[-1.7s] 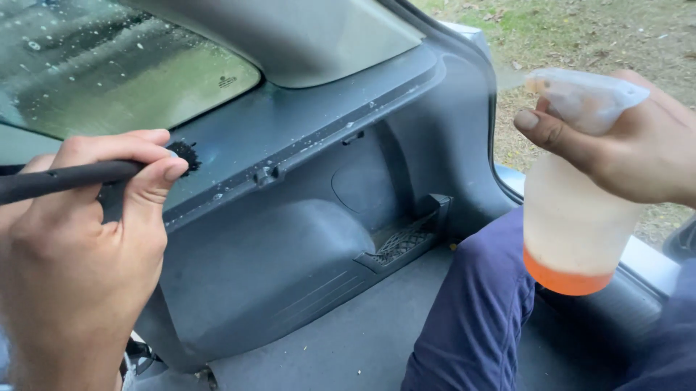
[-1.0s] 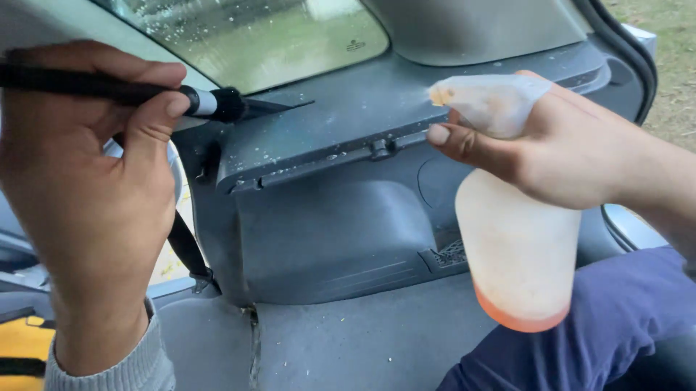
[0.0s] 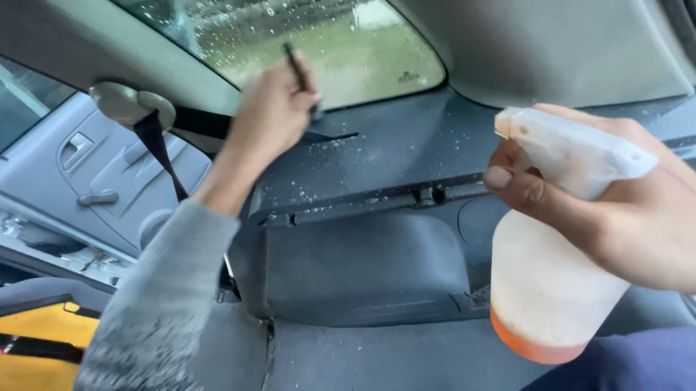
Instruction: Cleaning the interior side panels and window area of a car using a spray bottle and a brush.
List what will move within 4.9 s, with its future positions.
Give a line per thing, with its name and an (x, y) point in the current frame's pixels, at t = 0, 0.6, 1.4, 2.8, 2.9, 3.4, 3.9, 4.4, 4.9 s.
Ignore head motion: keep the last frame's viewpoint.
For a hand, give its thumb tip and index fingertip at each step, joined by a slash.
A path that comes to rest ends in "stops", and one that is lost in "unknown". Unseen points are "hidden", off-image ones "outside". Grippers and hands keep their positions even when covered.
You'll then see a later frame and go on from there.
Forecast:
black detailing brush: (302, 83) (230, 67) (284, 74) (167, 159) (184, 145) (225, 137) (223, 118) (233, 159) (202, 127)
translucent spray bottle with orange liquid: (560, 239) (563, 221) (565, 223) (576, 280) (563, 266) (324, 254) (308, 223) (306, 234) (290, 230)
left hand: (310, 81)/(303, 87) (277, 85)/(270, 89) (304, 94)/(284, 95) (230, 141)/(208, 149) (216, 142)/(195, 152) (253, 138)/(229, 147) (241, 112)/(230, 123) (242, 147)/(235, 160) (218, 119)/(212, 131)
right hand: (492, 179)/(498, 169) (525, 181)/(519, 165) (541, 194)/(513, 168) (558, 237)/(526, 193) (541, 229)/(519, 198) (292, 230)/(308, 222) (278, 200)/(307, 206) (280, 205)/(302, 210) (257, 209)/(285, 212)

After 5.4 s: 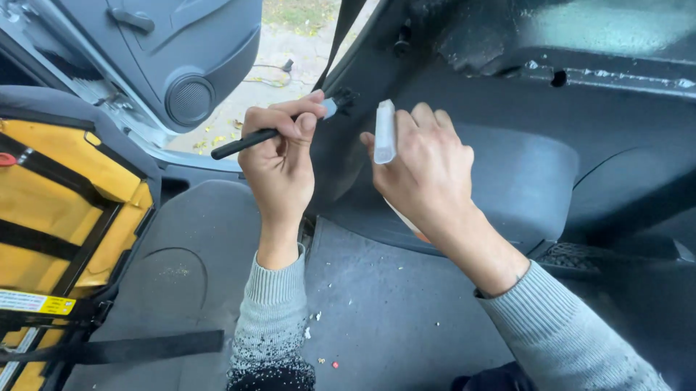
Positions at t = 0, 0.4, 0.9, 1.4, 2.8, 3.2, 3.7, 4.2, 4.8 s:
black detailing brush: (281, 128) (327, 79) (344, 32) (350, 117) (292, 140) (309, 148) (327, 230) (384, 272) (344, 171)
translucent spray bottle with orange liquid: (396, 174) (401, 173) (416, 181) (437, 197) (423, 225) (457, 229) (495, 239) (528, 234) (450, 202)
left hand: (312, 116)/(296, 127) (345, 71)/(337, 81) (356, 26)/(354, 36) (357, 111)/(360, 117) (300, 126)/(301, 142) (318, 139)/(311, 150) (342, 219)/(336, 224) (387, 262)/(402, 253) (358, 168)/(357, 150)
right hand: (372, 140)/(397, 146) (366, 137)/(400, 143) (383, 136)/(411, 140) (409, 146)/(427, 143) (381, 177)/(399, 178) (422, 179)/(443, 187) (471, 204)/(493, 220) (515, 197)/(535, 215) (425, 177)/(454, 176)

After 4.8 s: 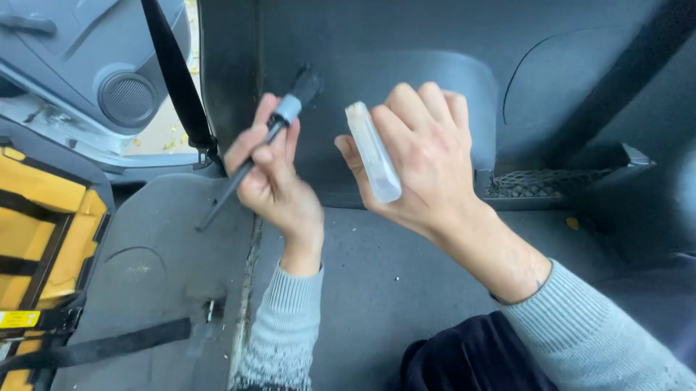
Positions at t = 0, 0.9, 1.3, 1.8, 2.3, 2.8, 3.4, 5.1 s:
black detailing brush: (259, 150) (409, 75) (404, 91) (303, 137) (296, 82) outside outside hidden
translucent spray bottle with orange liquid: (375, 163) (566, 162) (580, 182) (576, 202) (620, 226) (638, 228) (616, 193) outside
left hand: (272, 144)/(270, 124) (408, 44)/(406, 70) (409, 62)/(405, 92) (318, 105)/(326, 121) (305, 33)/(290, 54) outside/(294, 9) outside/(483, 8) unknown
right hand: (342, 141)/(374, 134) (540, 125)/(562, 135) (558, 143)/(578, 140) (551, 153)/(566, 158) (576, 188)/(596, 185) (599, 184)/(610, 182) (564, 169)/(589, 164) outside

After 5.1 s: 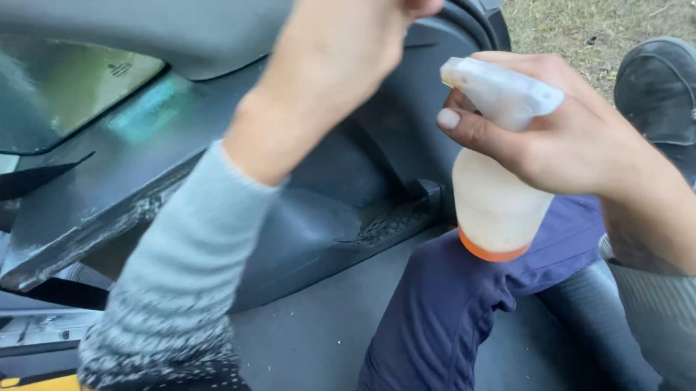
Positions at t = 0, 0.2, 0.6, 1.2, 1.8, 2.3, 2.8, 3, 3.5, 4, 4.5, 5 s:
black detailing brush: hidden (375, 17) (443, 22) (499, 23) (449, 187) (411, 259) (414, 254) (410, 259) (405, 252) (358, 248) (298, 250) (227, 311)
translucent spray bottle with orange liquid: (500, 163) (505, 169) (541, 174) (640, 172) (615, 213) (549, 252) (527, 292) (533, 298) (495, 284) (444, 249) (415, 233) (313, 241)
right hand: (444, 128)/(459, 117) (452, 118)/(447, 92) (479, 115)/(471, 94) (580, 125)/(582, 107) (575, 155)/(594, 166) (553, 199)/(552, 218) (526, 236)/(531, 250) (533, 250)/(539, 270) (486, 255)/(496, 267) (421, 226)/(441, 233) (386, 225)/(409, 228) (291, 235)/(304, 226)

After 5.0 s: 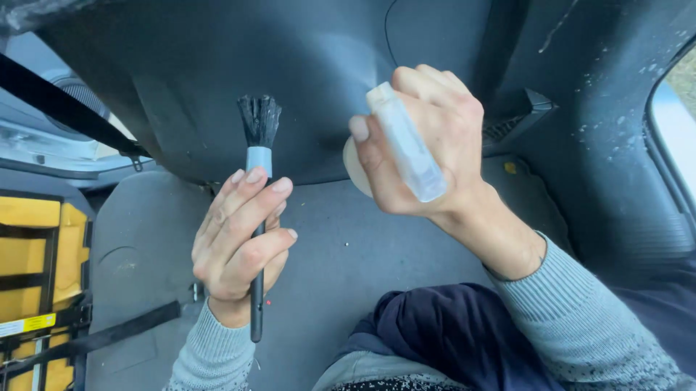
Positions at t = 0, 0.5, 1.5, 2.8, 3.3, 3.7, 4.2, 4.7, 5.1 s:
black detailing brush: (258, 217) (311, 1) hidden (352, 38) (466, 74) (496, 89) (526, 104) (466, 95) (408, 114)
translucent spray bottle with orange liquid: (389, 152) (484, 150) (580, 161) (604, 176) (610, 180) (679, 200) (677, 225) (536, 201) (514, 179)
left hand: (284, 204)/(281, 233) (331, 59)/(311, 82) (488, 33)/(497, 29) outside (476, 18)/(462, 38) (562, 42)/(562, 53) (553, 89)/(558, 93) (507, 88)/(492, 94) (440, 105)/(437, 100)
right hand: (362, 137)/(382, 128) (473, 110)/(485, 113) (596, 114)/(587, 113) (617, 127)/(605, 136) (619, 126)/(604, 131) outside/(686, 146) outside (534, 148)/(546, 146) (518, 132)/(522, 145)

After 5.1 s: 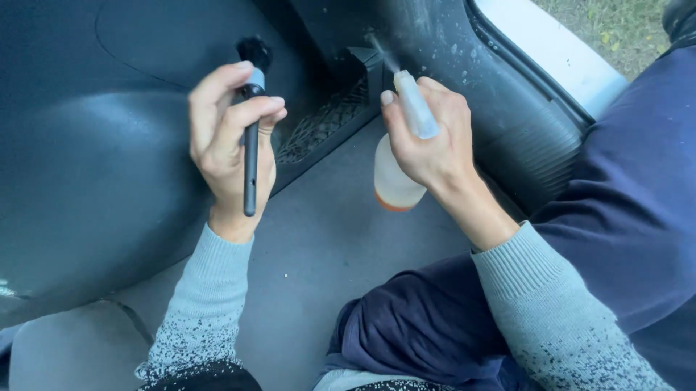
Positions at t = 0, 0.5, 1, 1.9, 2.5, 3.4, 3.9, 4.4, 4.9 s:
black detailing brush: (252, 128) (152, 88) (137, 58) (350, 83) (340, 75) (314, 101) (204, 273) (168, 332) outside
translucent spray bottle with orange liquid: (405, 146) (419, 126) (410, 133) (487, 119) (534, 120) (432, 152) (275, 123) (135, 230) (36, 301)
left hand: (285, 103)/(275, 100) (207, 29)/(177, 40) outside (317, 41)/(325, 48) (348, 61)/(346, 78) (320, 89)/(323, 98) (230, 236)/(218, 261) (185, 303)/(176, 312) (110, 372)/(97, 386)
right hand: (384, 96)/(399, 106) (402, 91)/(421, 100) (377, 94)/(403, 116) (492, 70)/(487, 80) (545, 69)/(528, 69) (421, 116)/(424, 118) (233, 88)/(276, 99) (62, 204)/(113, 198) outside/(4, 273)

